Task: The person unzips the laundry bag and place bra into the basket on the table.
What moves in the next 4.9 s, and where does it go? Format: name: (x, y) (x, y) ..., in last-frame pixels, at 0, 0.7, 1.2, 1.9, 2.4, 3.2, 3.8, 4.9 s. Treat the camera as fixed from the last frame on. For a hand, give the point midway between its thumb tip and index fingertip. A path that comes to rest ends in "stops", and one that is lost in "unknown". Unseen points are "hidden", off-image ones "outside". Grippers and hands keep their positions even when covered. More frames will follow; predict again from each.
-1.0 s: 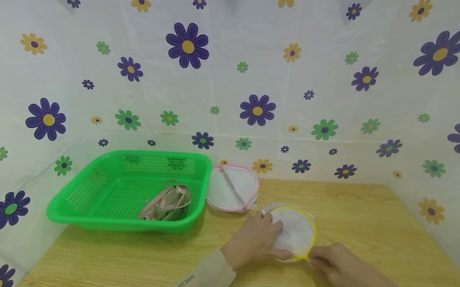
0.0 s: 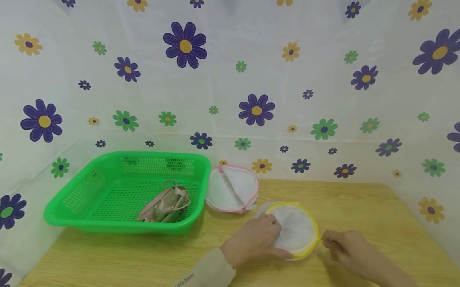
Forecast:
right hand: (314, 239) (312, 242) (311, 246) (312, 252) (311, 254) (307, 255) (307, 258) (302, 258)

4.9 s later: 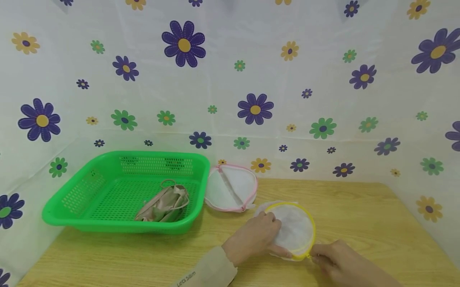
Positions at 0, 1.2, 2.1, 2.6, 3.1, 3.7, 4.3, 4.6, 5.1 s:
right hand: (302, 255) (301, 258) (300, 259) (300, 259) (312, 240) (310, 243) (310, 251) stops

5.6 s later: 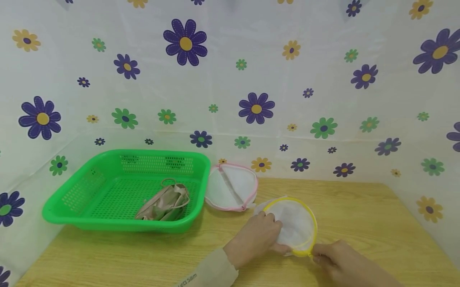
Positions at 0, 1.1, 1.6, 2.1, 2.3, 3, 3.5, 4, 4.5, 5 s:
right hand: (304, 257) (300, 258) (296, 258) (297, 258) (301, 251) (307, 245) (307, 247) (306, 249) (301, 254) (297, 257)

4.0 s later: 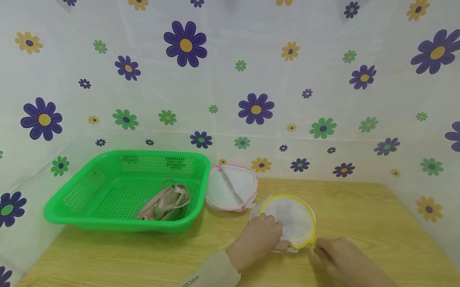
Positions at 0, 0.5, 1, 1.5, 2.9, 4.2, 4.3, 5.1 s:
right hand: (305, 249) (300, 254) (297, 257) (295, 256) (307, 234) (305, 239) (306, 239) (300, 243)

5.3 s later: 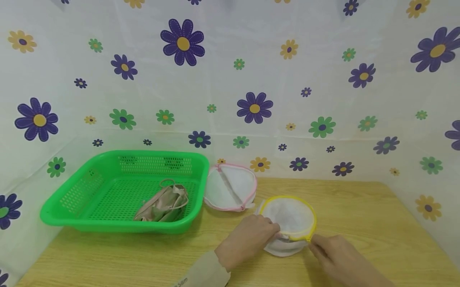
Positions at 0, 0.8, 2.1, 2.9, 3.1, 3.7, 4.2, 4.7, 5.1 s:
left hand: (267, 229) (268, 229) (267, 229) (267, 229) (267, 229) (263, 232) (268, 215) (276, 225) (272, 219)
right hand: (299, 244) (294, 246) (287, 246) (283, 244) (283, 243) (279, 250) (297, 234) (298, 225) (293, 227)

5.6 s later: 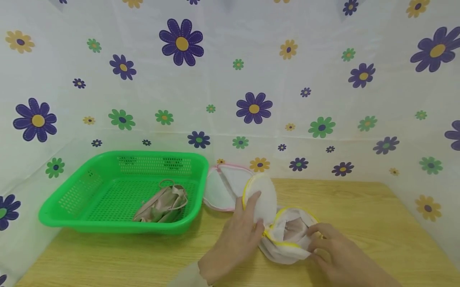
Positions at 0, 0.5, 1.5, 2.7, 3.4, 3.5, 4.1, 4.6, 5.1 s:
white mesh laundry bag with yellow zipper: (282, 228) (287, 232) (302, 233) (300, 227) (297, 224) (297, 223) (296, 220) (296, 223) (301, 226)
pale pink bra: (295, 230) (295, 230) (316, 252) (316, 239) (306, 237) (304, 236) (304, 232) (324, 227) (333, 222)
left hand: (252, 201) (254, 226) (282, 237) (268, 230) (270, 234) (270, 234) (277, 232) (265, 220) (272, 224)
right hand: (298, 250) (296, 239) (296, 246) (308, 232) (294, 230) (290, 230) (292, 230) (314, 231) (327, 217)

